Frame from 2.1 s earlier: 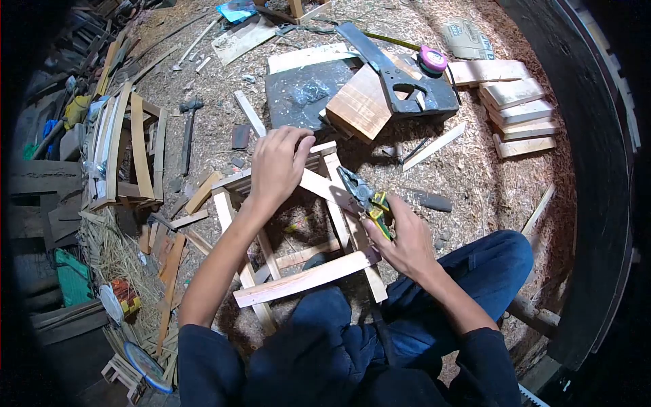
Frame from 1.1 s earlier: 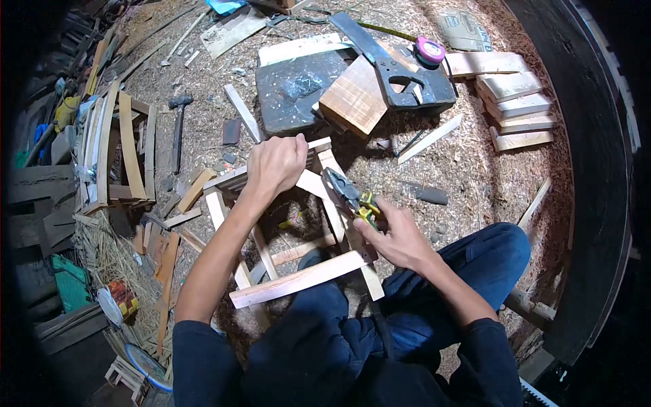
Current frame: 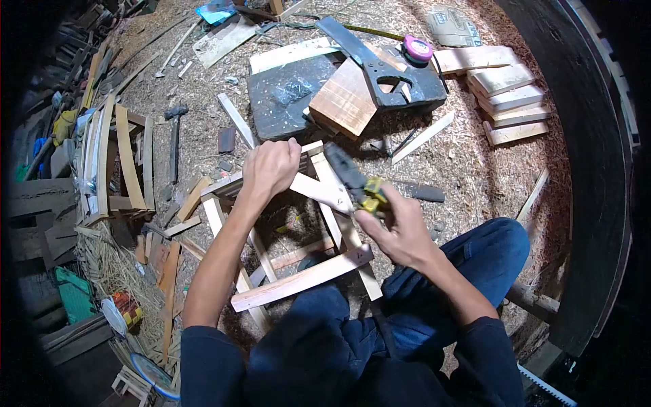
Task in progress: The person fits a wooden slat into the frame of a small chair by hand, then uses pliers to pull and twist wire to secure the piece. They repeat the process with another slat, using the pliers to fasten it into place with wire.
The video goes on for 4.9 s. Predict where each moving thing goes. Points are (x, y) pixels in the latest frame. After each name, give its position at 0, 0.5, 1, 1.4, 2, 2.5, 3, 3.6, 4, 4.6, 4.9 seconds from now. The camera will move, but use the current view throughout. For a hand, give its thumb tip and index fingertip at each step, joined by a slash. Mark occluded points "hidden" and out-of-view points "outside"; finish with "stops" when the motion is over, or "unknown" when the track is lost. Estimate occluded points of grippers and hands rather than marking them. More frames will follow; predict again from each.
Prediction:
pliers with green and yellow handles: (361, 187) (347, 203) (379, 175) (393, 179) (359, 197) (351, 201) (374, 181) (368, 188) (399, 194) (385, 180) (379, 166)
right hand: (352, 215)/(365, 204) (349, 222)/(365, 216) (363, 207)/(374, 195) (378, 203)/(380, 198) (368, 222)/(380, 207) (355, 217)/(372, 211) (371, 206)/(387, 196) (370, 210)/(387, 201) (385, 216)/(397, 207) (384, 203)/(397, 199) (369, 195)/(387, 180)

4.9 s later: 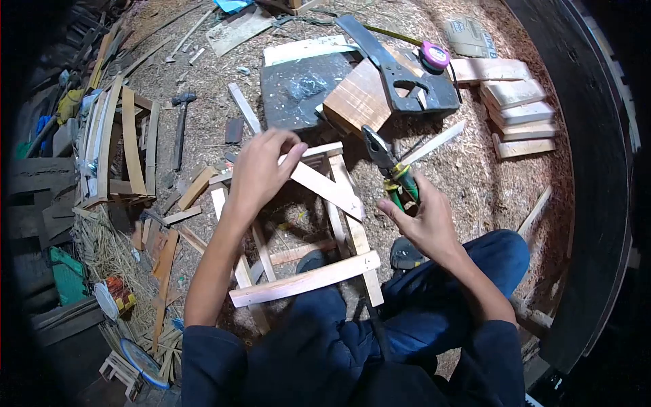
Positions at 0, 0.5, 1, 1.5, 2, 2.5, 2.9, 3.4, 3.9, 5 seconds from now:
pliers with green and yellow handles: (393, 171) (338, 114) (296, 87) (302, 81) (300, 117) (294, 130) (288, 131) (288, 128) (286, 128) (283, 125)
short wooden slat with angled ends: (325, 187) (325, 187) (325, 187) (325, 187) (313, 182) (308, 185) (307, 189) (307, 184) stops
left hand: (300, 145)/(292, 145) (276, 137)/(273, 135) (273, 102)/(272, 97) (273, 104)/(271, 99) (249, 150)/(253, 145) (255, 160)/(256, 156) (256, 162)/(258, 152) (257, 161)/(257, 154) (270, 163)/(268, 158) (263, 160)/(252, 136)
right hand: (381, 200)/(400, 186) (335, 143)/(349, 126) (295, 107)/(311, 98) (298, 103)/(314, 96) (294, 157)/(314, 133) (291, 166)/(305, 143) (288, 164)/(305, 140) (290, 167)/(310, 141) stops

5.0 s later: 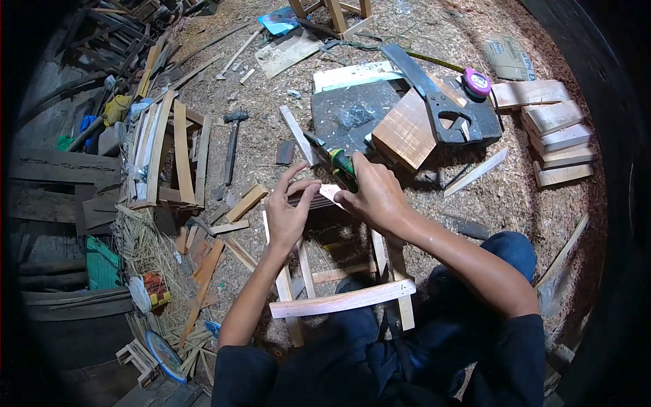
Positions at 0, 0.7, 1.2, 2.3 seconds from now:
pliers with green and yellow handles: (334, 156) (334, 157) (343, 157) (317, 194)
short wooden slat with angled ends: (352, 208) (352, 207) (352, 206) (365, 216)
left hand: (314, 187)/(304, 164) (312, 191)/(314, 184) (317, 192)/(316, 186) (311, 193)/(310, 186)
right hand: (339, 196)/(360, 171) (343, 194)/(361, 174) (341, 196)/(358, 177) (318, 229)/(326, 205)

